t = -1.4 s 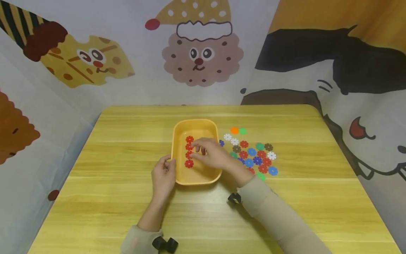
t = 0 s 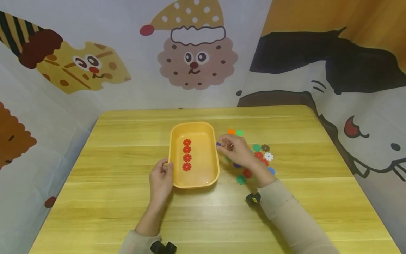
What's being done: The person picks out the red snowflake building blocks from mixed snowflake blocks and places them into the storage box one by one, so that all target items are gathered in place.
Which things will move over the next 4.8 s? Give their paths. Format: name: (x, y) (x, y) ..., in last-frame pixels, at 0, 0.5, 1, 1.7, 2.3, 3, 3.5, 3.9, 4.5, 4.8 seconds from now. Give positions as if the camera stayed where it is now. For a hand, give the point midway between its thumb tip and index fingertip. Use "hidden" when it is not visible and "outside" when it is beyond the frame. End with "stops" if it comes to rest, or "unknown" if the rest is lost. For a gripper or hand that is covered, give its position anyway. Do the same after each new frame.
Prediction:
red snowflake block: (241, 146) (241, 146) (241, 146) (241, 146) (242, 144) (241, 141) (230, 141) (220, 142) (206, 148) (201, 150)
right hand: (219, 146) (228, 144) (236, 142) (242, 145) (242, 146) (240, 143) (229, 143) (219, 144) (206, 149) (199, 152)

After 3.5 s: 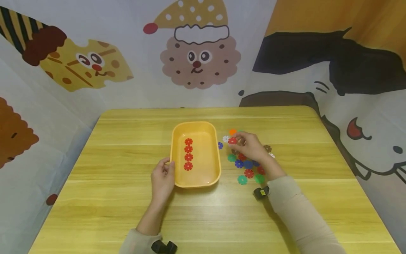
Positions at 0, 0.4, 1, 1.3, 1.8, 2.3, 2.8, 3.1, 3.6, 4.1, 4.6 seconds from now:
yellow plastic storage box: (195, 155) (195, 155) (195, 155) (195, 155) (195, 155) (195, 155) (195, 155) (195, 155) (195, 155) (196, 150) (196, 145)
red snowflake block: (232, 141) (222, 142) (209, 147) (203, 149) (191, 156) (188, 167) (186, 175) (189, 169) stops
left hand: (174, 161) (174, 161) (174, 160) (173, 161) (173, 160) (174, 160) (174, 161) (174, 160) (174, 160) (173, 156) (174, 149)
right hand: (231, 143) (221, 143) (207, 149) (201, 151) (190, 159) (187, 172) (187, 178) (184, 168) (197, 153) (218, 144) (232, 142)

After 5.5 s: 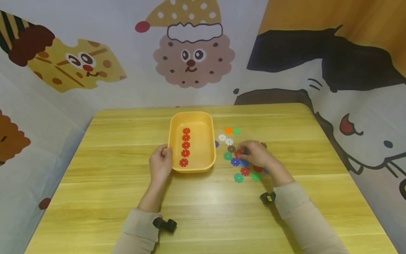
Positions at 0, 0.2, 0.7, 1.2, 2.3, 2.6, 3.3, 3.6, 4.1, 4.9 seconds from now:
red snowflake block: (238, 154) (238, 153) (238, 152) (237, 150) (237, 151) (236, 152) (238, 149) (238, 149) (232, 140) (211, 130)
right hand: (239, 155) (239, 155) (238, 154) (236, 152) (236, 153) (236, 154) (237, 152) (237, 152) (230, 143) (211, 130)

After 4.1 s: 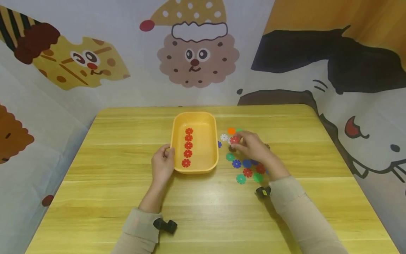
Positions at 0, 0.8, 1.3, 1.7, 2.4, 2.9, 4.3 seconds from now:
red snowflake block: (235, 140) (214, 130) (205, 127) (202, 126) (200, 128) (201, 131) (201, 131)
right hand: (233, 143) (214, 130) (205, 127) (200, 127) (200, 131) (200, 128) (234, 144)

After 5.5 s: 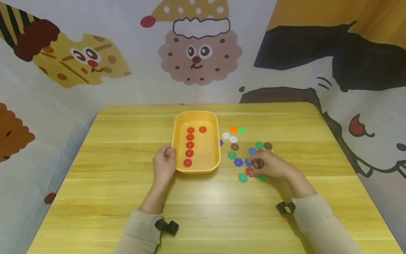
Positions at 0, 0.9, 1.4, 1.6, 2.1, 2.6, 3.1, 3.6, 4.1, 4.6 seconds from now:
red snowflake block: (249, 171) (250, 171) (251, 170) (252, 170) (251, 170) (243, 155) (232, 142) (221, 136) (209, 131) (201, 132)
right hand: (250, 171) (251, 175) (251, 173) (251, 173) (250, 173) (241, 160) (230, 145) (220, 137) (207, 133) (199, 134)

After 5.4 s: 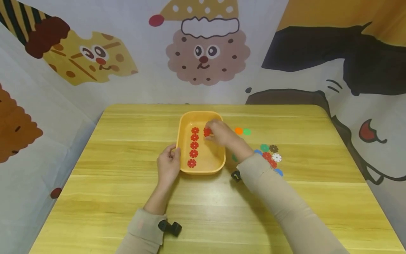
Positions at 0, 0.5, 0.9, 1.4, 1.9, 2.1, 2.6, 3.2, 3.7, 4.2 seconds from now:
right hand: (206, 134) (206, 134) (209, 129) (225, 134) (238, 141) (244, 141) (254, 145) (266, 155) (269, 157) (269, 156)

